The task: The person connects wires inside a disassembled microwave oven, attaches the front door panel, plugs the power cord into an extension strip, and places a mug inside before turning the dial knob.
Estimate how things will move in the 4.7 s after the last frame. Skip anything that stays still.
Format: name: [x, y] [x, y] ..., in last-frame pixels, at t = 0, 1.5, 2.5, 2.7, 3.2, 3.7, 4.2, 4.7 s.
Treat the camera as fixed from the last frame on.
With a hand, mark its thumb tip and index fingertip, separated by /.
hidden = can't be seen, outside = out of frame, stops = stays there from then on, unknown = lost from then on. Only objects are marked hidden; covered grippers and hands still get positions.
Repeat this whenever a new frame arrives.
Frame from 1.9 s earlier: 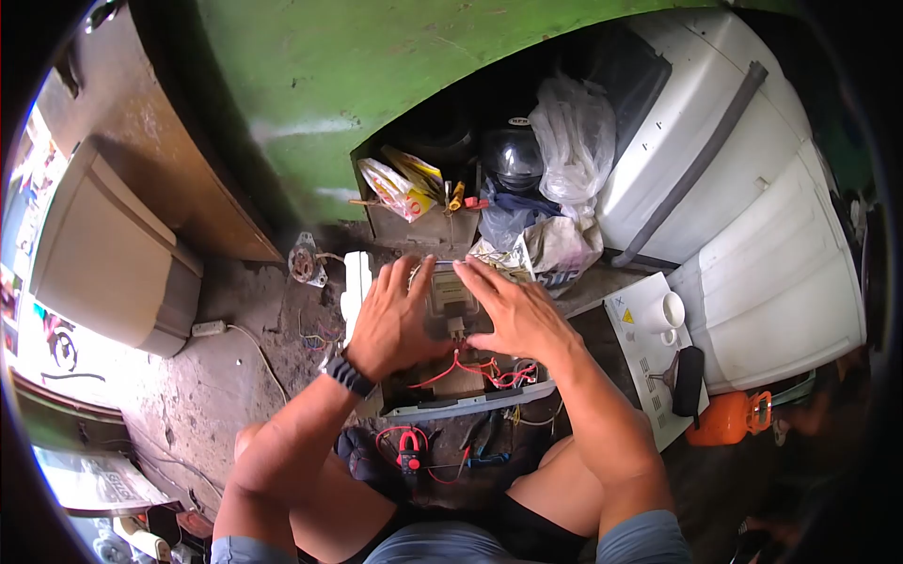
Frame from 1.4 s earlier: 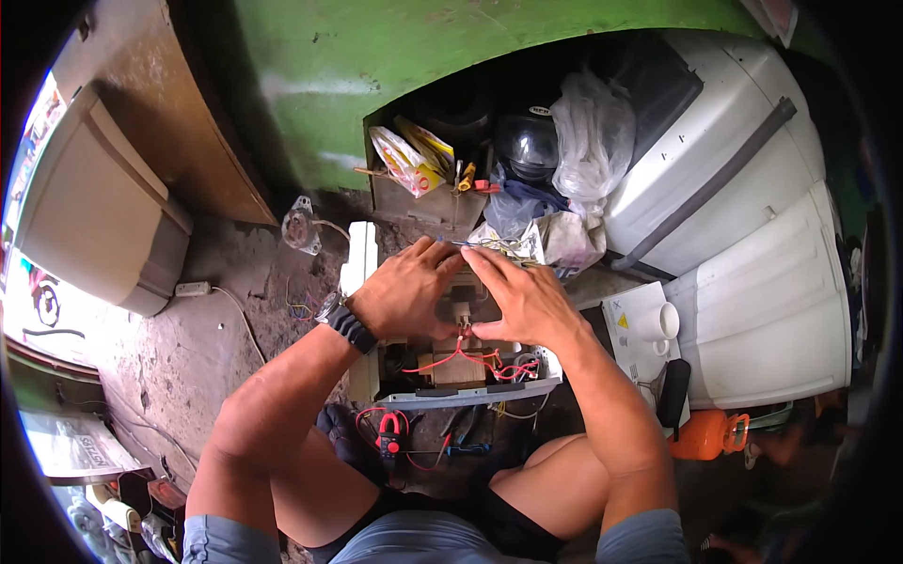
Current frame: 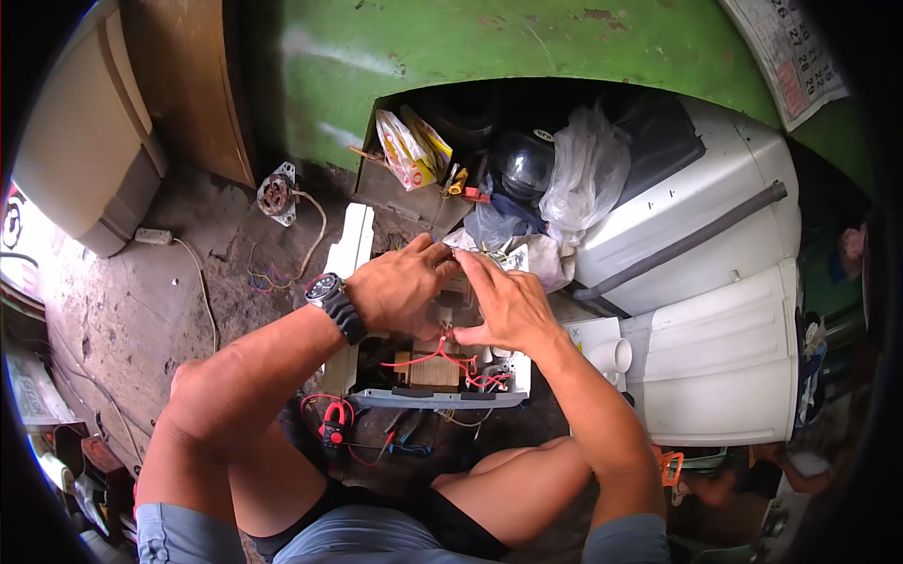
left hand: [433, 333]/[452, 259] [432, 334]/[455, 255] [433, 332]/[455, 255] [435, 334]/[460, 255] [378, 279]/[395, 225] [328, 264]/[339, 273] [320, 262]/[354, 279] [308, 274]/[325, 289]
right hand: [461, 330]/[465, 248] [461, 331]/[457, 243] [459, 331]/[460, 246] [460, 333]/[461, 248] [533, 352]/[566, 305] [519, 367]/[528, 351] stops

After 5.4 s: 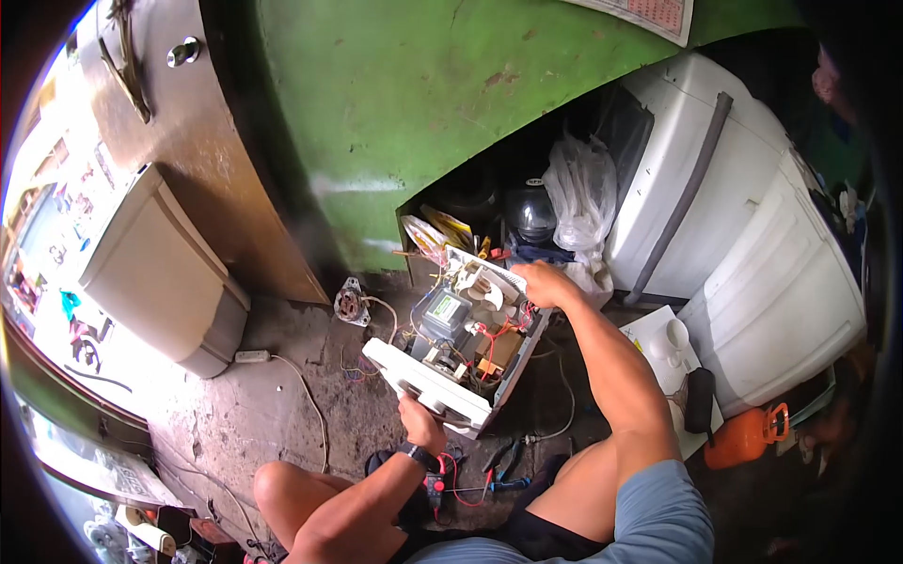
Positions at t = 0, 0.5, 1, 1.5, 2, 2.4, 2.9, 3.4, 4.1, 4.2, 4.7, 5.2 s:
white power cord with plug: [531, 440] [531, 440] [531, 440] [531, 440] [531, 440] [531, 440] [535, 409] [549, 375] [537, 431] [537, 431] [524, 417] [540, 453]
white extension power strip: [253, 357] [253, 357] [253, 357] [253, 357] [253, 357] [253, 357] [253, 357] [253, 357] [253, 357] [253, 357] [253, 357] [273, 392]
left hand: [397, 389]/[416, 383] [410, 388]/[421, 383] [416, 392]/[427, 391] [492, 462]/[490, 456] [461, 512]/[468, 494] [466, 523]/[473, 508] [466, 524]/[465, 512] [433, 505]/[439, 477] [342, 472]/[333, 466] [350, 482]/[343, 476] [350, 501]/[347, 498] [346, 531]/[344, 530]
right hand: [530, 287]/[517, 280] [520, 275]/[502, 267] [555, 339]/[564, 319] [554, 423]/[550, 393] [543, 437]/[534, 409] [553, 453]/[551, 435] [551, 423]/[550, 402] [573, 373]/[573, 372] [585, 425]/[582, 422] [582, 431]/[581, 428] [552, 424]/[554, 418] [559, 465]/[562, 454]

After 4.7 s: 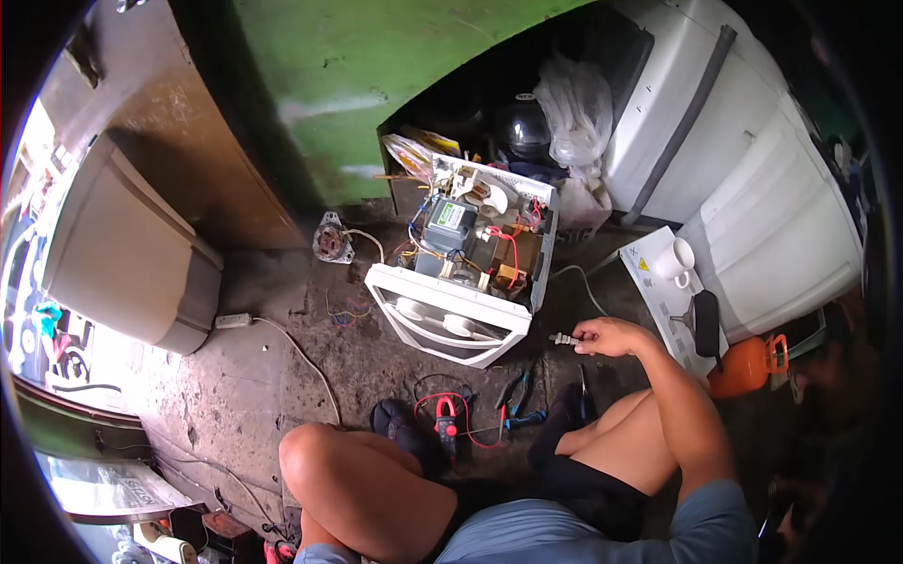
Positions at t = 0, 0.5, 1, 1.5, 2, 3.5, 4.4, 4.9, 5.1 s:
white power cord with plug: [563, 340] [572, 383] [524, 357] stops
white extension power strip: [233, 320] [259, 354] [259, 375] [253, 371] [253, 371] [245, 370] [280, 342] [408, 391] [477, 372]
red and black clamp meter: [446, 420] [446, 420] [446, 420] [460, 420] [495, 443] stops
left hand: [360, 461]/[356, 458] [362, 496]/[359, 495] [288, 384]/[287, 390] [320, 369]/[313, 371] [388, 327]/[375, 284] [274, 373]/[274, 383] [265, 358]/[272, 347] [372, 405]/[373, 400] [445, 396]/[433, 383]
right hand: [577, 348]/[576, 341] [584, 394]/[585, 382] [494, 417]/[490, 398] [451, 429]/[468, 402] [490, 370]/[521, 333] [523, 371]/[521, 341] [518, 364]/[539, 353] [534, 389]/[552, 369] [535, 370]/[538, 349]

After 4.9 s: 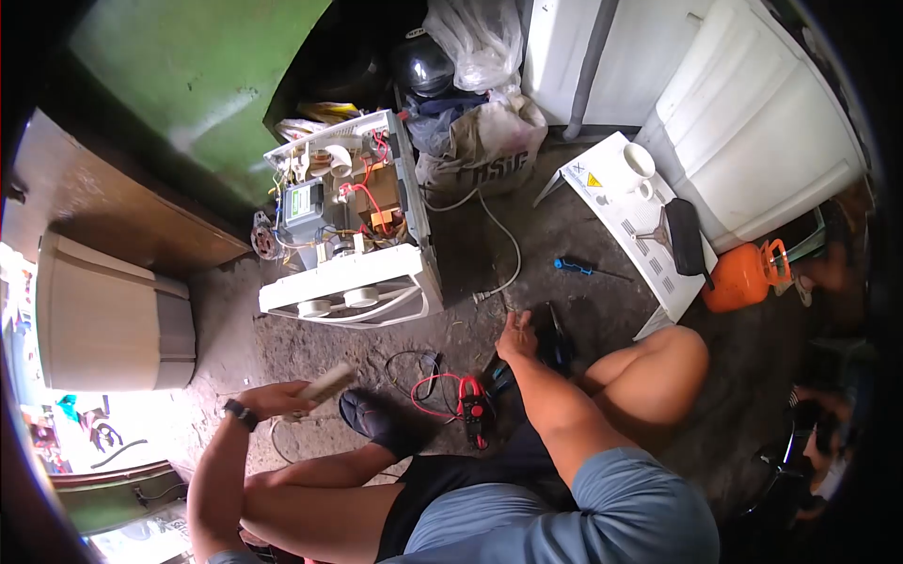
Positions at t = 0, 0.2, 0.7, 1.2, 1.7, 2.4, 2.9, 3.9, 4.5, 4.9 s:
white power cord with plug: [481, 298] [481, 298] [488, 317] [492, 295] [464, 339] [461, 338] [463, 339] hidden hidden [519, 307]
white extension power strip: [323, 386] [386, 354] [452, 350] [452, 343] [450, 339] [449, 334] [454, 332] [484, 331] [498, 321] [498, 321]
left hand: [312, 401]/[318, 393] [380, 376]/[373, 363] [451, 365]/[445, 353] [448, 348]/[450, 345] [443, 345]/[452, 343] [446, 342]/[454, 340] [449, 339]/[453, 337] [367, 335]/[368, 328] [343, 316]/[356, 311] [341, 311]/[347, 314]
right hand: [499, 341]/[514, 315] [494, 319]/[492, 297] [495, 320]/[495, 307] [503, 289]/[507, 281] [472, 334]/[479, 326] [468, 335]/[475, 323] [468, 339]/[472, 329] [500, 317]/[501, 317] [498, 315]/[496, 303] [478, 326]/[475, 312]

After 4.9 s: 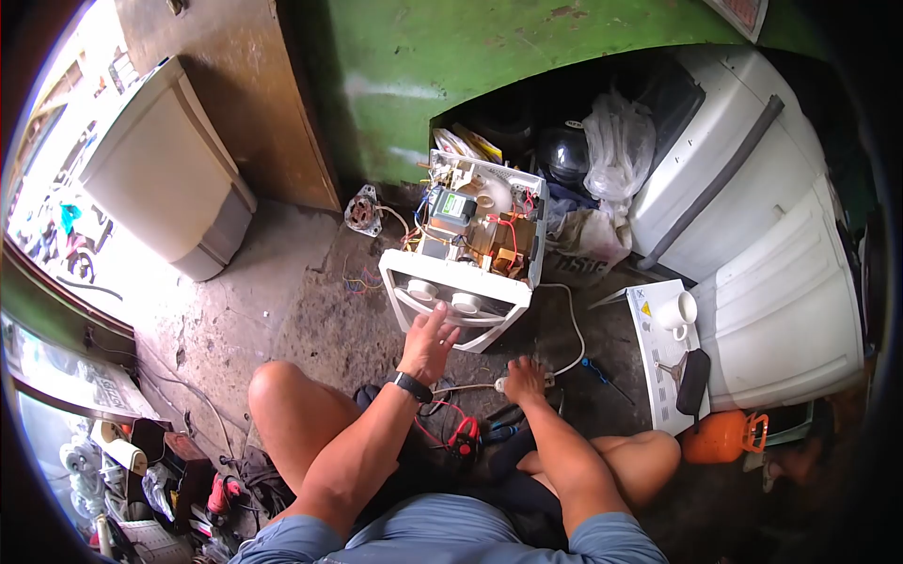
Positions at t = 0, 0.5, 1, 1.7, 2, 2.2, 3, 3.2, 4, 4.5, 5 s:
microwave door with white handle: [447, 320] [447, 320] [447, 320] [449, 319] [449, 320] [445, 326] [443, 363] [444, 367] [425, 379] [420, 387] [417, 388]
white ceramic mug: [676, 312] [676, 312] [676, 312] [676, 312] [676, 312] [676, 312] [676, 312] [676, 312] [670, 310] [525, 370] [449, 334]
left hand: [441, 305]/[440, 310] [440, 299]/[441, 306] [436, 298]/[441, 303] [435, 296]/[445, 303] [436, 297]/[445, 300] [439, 308]/[441, 322] [417, 369]/[427, 368] [415, 379]/[428, 376] [410, 397]/[417, 397] [408, 409]/[414, 413] [407, 417]/[413, 416]
right hand: [510, 377]/[512, 366] [526, 382]/[531, 367] [515, 433]/[518, 414] unknown

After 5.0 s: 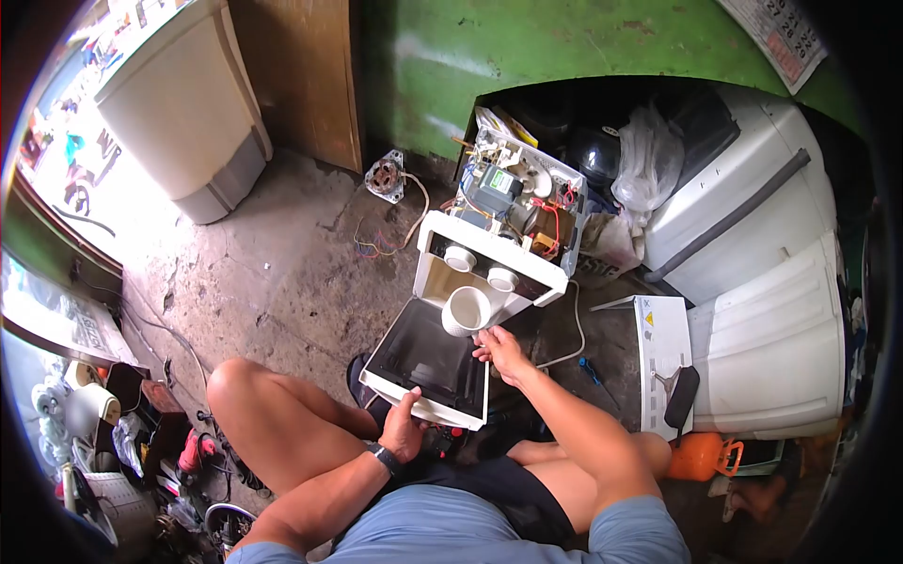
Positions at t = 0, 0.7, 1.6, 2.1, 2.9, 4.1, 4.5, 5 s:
microwave door with white handle: [430, 362] [433, 354] [460, 322] [471, 297] stops
left hand: [417, 392]/[420, 391] [423, 385]/[422, 391] [450, 324]/[453, 325] [465, 291]/[471, 290] [446, 388]/[450, 371] [447, 391]/[454, 373] [429, 387]/[436, 373] [432, 388]/[430, 373]
right hand: [480, 331]/[477, 340] [465, 291]/[462, 293] [580, 350]/[586, 330] [552, 373]/[559, 340] [507, 282]/[489, 295] [510, 285]/[486, 296] [530, 389]/[538, 377] [506, 407]/[513, 401]

